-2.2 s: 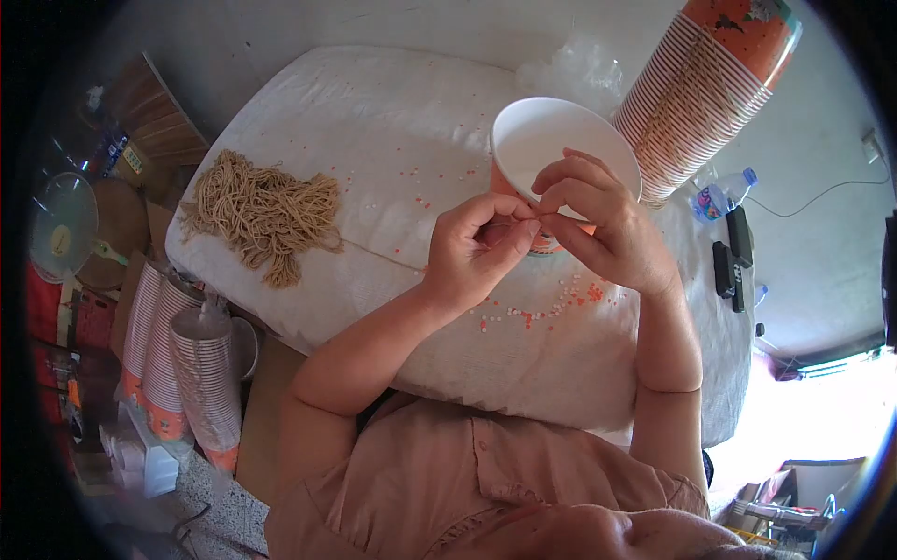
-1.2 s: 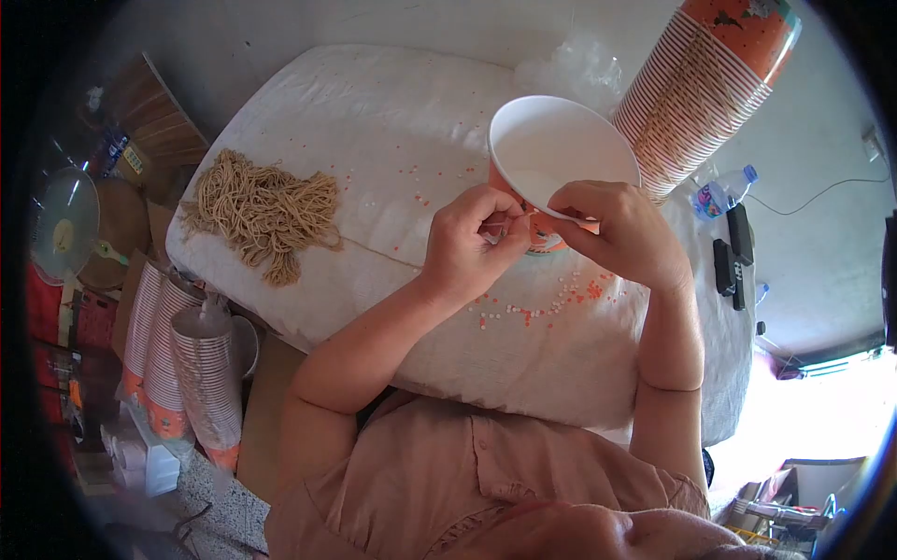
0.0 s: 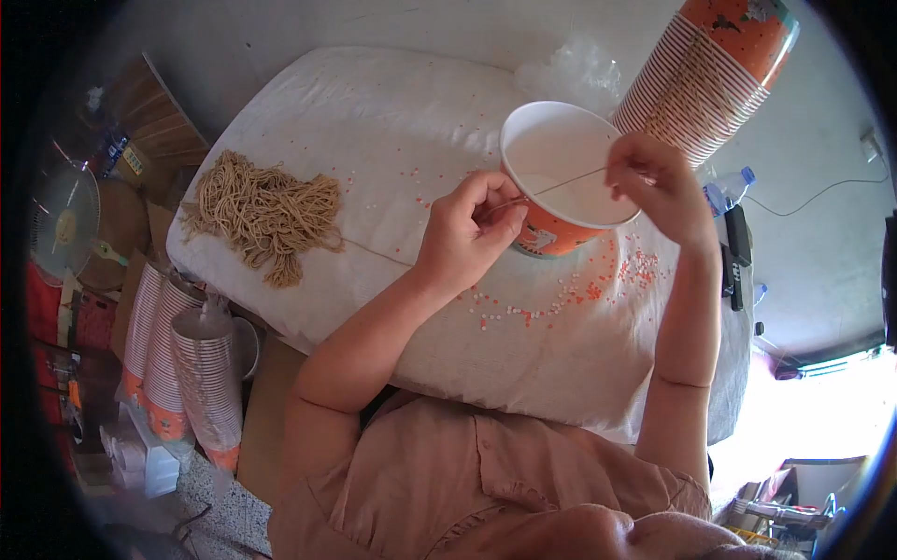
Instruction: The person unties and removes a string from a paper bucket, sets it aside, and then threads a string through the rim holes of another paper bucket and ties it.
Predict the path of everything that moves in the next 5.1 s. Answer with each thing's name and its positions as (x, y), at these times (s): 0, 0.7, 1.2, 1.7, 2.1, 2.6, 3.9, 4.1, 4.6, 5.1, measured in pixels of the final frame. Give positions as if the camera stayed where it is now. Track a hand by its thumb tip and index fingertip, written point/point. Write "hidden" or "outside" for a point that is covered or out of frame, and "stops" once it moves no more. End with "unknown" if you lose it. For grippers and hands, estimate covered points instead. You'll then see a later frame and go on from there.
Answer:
piece of tan twine: (521, 199) (583, 218) (565, 211) (560, 211) (554, 206) (547, 201) (539, 214) (543, 218) (562, 203) (549, 226)
left hand: (522, 211)/(516, 198) (517, 203)/(517, 197) (470, 194)/(504, 186) (493, 179)/(497, 173) (505, 188)/(506, 186) (505, 185)/(512, 188) (519, 211)/(521, 207) (521, 212)/(523, 206) (527, 220)/(530, 216) (526, 221)/(526, 217)
right hand: (614, 176)/(610, 172) (656, 182)/(645, 182) (571, 216)/(579, 218) (574, 220)/(578, 220) (569, 211)/(574, 209) (566, 204)/(567, 201) (574, 209)/(576, 189) (559, 218)/(560, 201) (595, 190)/(598, 190) (564, 218)/(568, 212)

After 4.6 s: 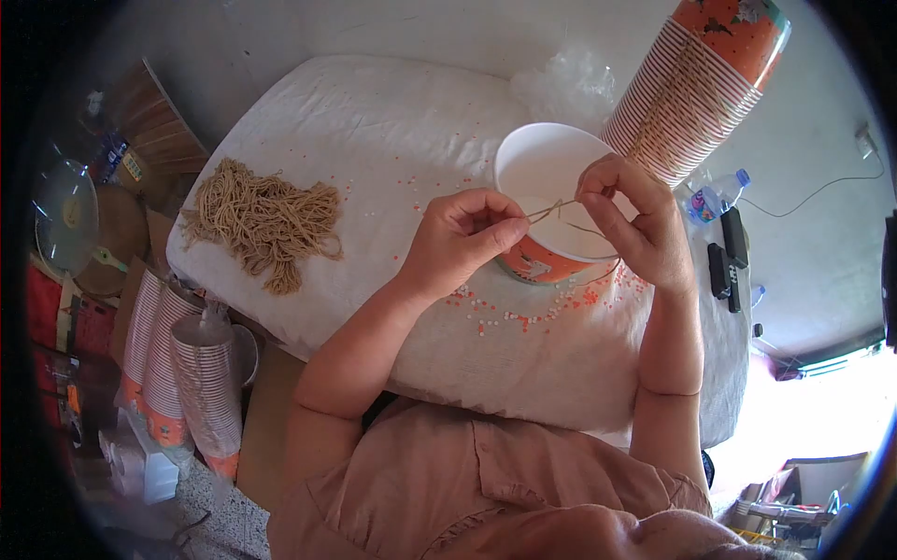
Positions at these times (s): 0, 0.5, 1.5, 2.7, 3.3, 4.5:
piece of tan twine: (556, 209) (544, 231) (531, 233) (539, 238) (536, 236) (525, 226)
left hand: (523, 226)/(526, 222) (521, 226)/(521, 222) (531, 244)/(536, 233) (529, 240)/(532, 234) (524, 236)/(521, 229) (510, 218)/(514, 222)
right hand: (589, 195)/(592, 195) (558, 223)/(562, 216) (540, 236)/(547, 227) (546, 238)/(551, 238) (544, 232)/(551, 234) (537, 238)/(539, 225)

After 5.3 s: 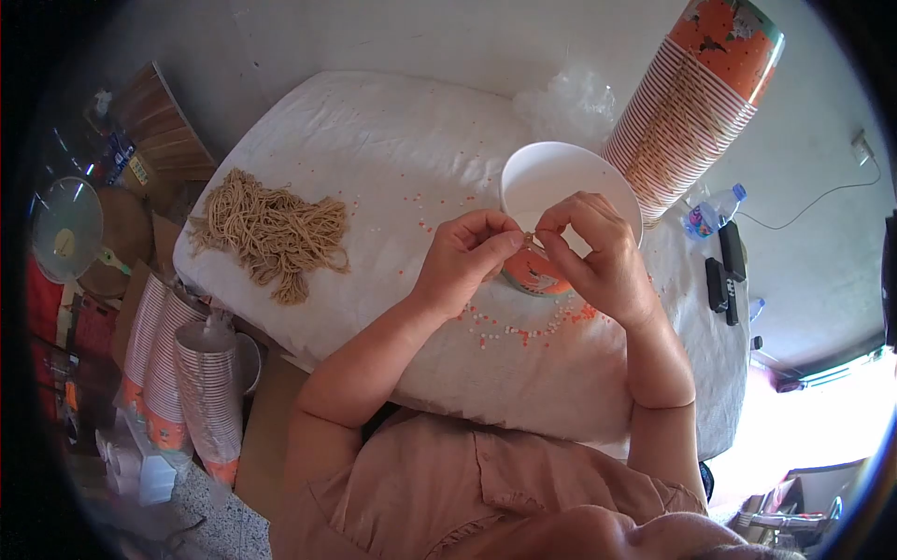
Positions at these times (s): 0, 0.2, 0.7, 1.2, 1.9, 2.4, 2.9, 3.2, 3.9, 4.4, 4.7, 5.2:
left hand: (516, 236)/(519, 235) (515, 232)/(517, 234) (515, 234)/(520, 234) (521, 240)/(524, 229) (520, 241)/(523, 230) (523, 242)/(525, 233) (523, 243)/(524, 235) (523, 240)/(523, 233) (516, 240)/(515, 235) (527, 257)/(529, 249) (523, 250)/(522, 245) (521, 252)/(523, 240)
right hand: (547, 238)/(553, 234) (554, 234)/(560, 226) (544, 240)/(548, 233) (553, 236)/(557, 230) (554, 240)/(557, 225) (553, 240)/(559, 234) (552, 243)/(561, 238) (556, 248)/(566, 240) (562, 241)/(572, 237) (547, 261)/(557, 246) (558, 242)/(565, 230) (548, 250)/(556, 241)

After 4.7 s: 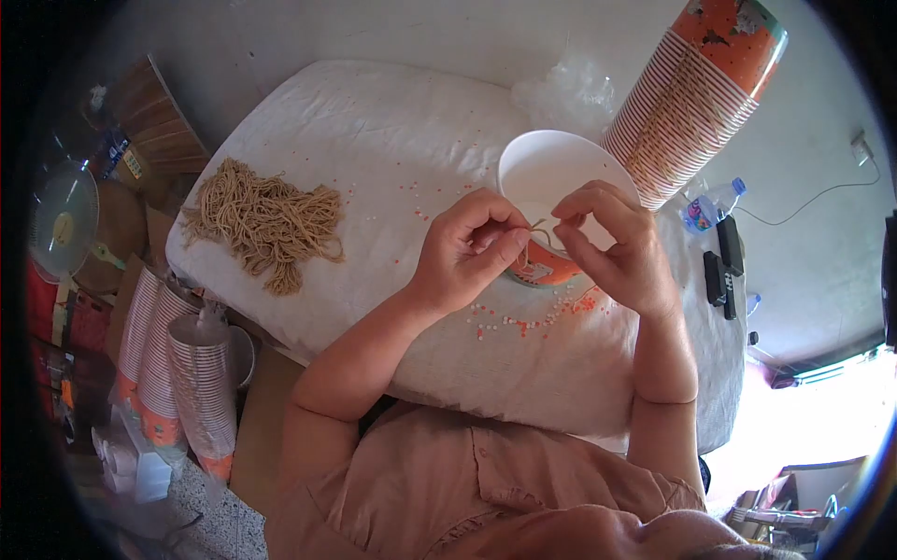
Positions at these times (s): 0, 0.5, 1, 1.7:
right hand: (560, 229)/(567, 217) (549, 238)/(558, 229) (548, 240)/(553, 226) (591, 222)/(597, 216)

